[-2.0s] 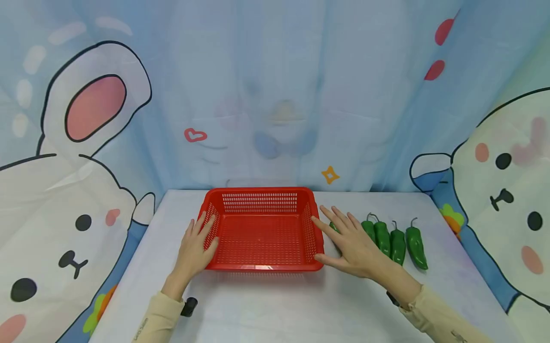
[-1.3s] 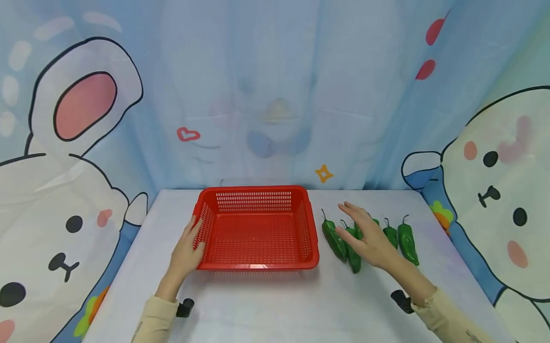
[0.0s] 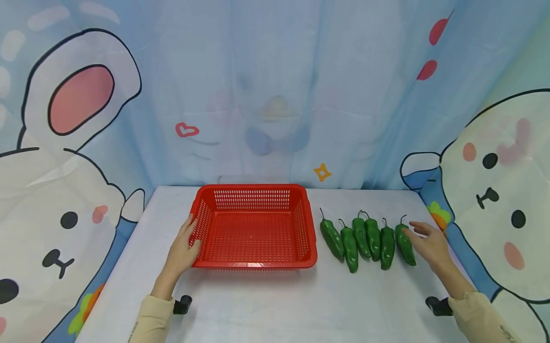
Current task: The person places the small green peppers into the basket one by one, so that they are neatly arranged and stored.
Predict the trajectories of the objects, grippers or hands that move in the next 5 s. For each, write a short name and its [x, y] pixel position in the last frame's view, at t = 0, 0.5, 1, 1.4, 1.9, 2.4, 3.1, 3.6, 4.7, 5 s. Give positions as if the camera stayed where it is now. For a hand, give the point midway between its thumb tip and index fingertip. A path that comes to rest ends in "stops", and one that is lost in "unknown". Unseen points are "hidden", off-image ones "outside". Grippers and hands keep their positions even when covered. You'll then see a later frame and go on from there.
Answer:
small green pepper: [405, 244] [405, 244] [404, 243] [403, 241] [384, 221] [352, 210] [298, 209] [261, 219] [220, 232] [217, 236]
right hand: [418, 224] [416, 231] [418, 237] [418, 233] [397, 212] [369, 200] [318, 202] [281, 212] [239, 225] [236, 227]

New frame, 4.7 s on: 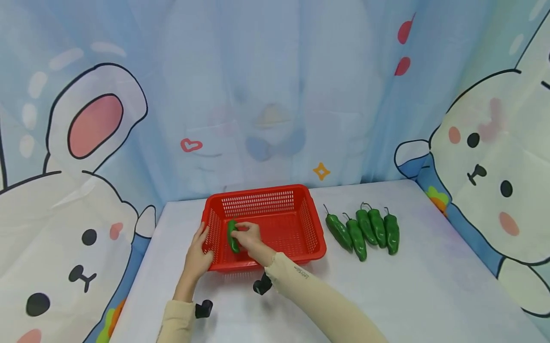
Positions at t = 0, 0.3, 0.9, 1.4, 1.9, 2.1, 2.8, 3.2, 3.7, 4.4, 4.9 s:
small green pepper: [232, 235] [230, 239] [226, 243] [222, 246] stops
right hand: [249, 227] [246, 230] [242, 234] [241, 238] [245, 229] [246, 220] [260, 208] [288, 199] [330, 194] [389, 198] [411, 209]

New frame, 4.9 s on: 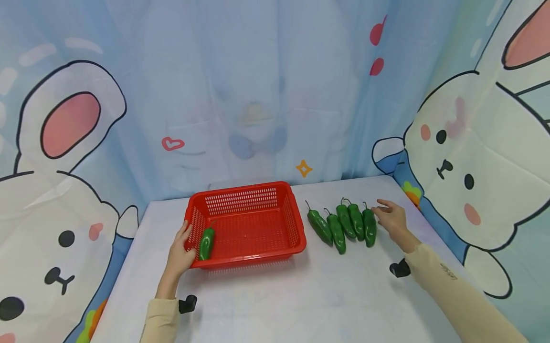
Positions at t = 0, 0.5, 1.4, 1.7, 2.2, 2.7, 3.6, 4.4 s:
small green pepper: [370, 227] [370, 227] [369, 228] [371, 228] [367, 223] [368, 225] [364, 209] [330, 200]
right hand: [387, 203] [386, 215] [387, 217] [387, 216] [388, 213] [381, 215] [380, 198] [347, 186]

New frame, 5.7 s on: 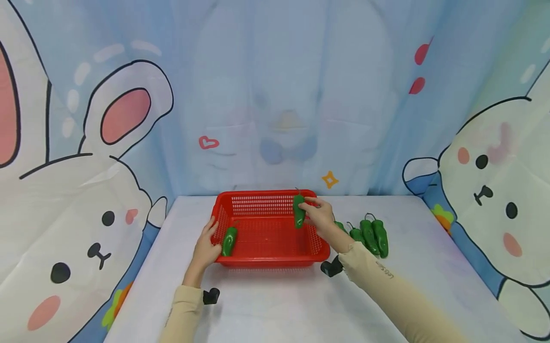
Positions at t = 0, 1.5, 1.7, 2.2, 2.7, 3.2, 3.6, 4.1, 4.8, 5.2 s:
small green pepper: [299, 211] [248, 237] [242, 240] stops
right hand: [318, 199] [267, 226] [262, 229] [261, 231] [265, 222] [265, 215] [279, 209] [318, 199] [371, 205] [386, 214]

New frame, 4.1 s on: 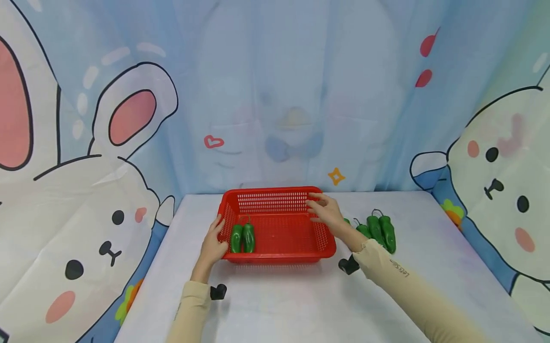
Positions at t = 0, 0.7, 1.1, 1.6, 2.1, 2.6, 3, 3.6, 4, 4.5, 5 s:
small green pepper: [388, 233] [388, 233] [388, 233] [388, 233] [387, 232] [389, 231] [386, 221] [372, 208] [352, 205] [326, 201] [295, 211]
right hand: [323, 196] [377, 202] [393, 210] [400, 216] [398, 222] [402, 222] [402, 210] [389, 199] [370, 195] [344, 193] [315, 200]

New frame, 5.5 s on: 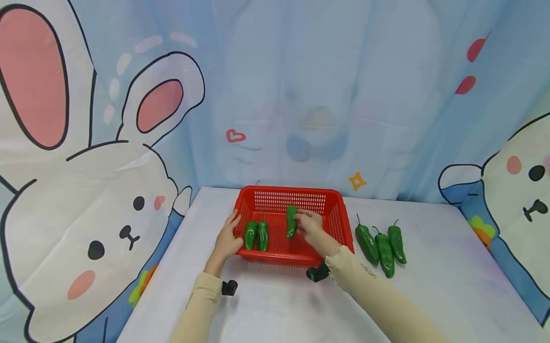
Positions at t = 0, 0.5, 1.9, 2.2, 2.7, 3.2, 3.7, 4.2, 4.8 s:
small green pepper: [291, 221] [277, 232] [273, 235] stops
right hand: [311, 211] [296, 221] [293, 225] [293, 226] [303, 210] [317, 203] [338, 199] [376, 200] [416, 224]

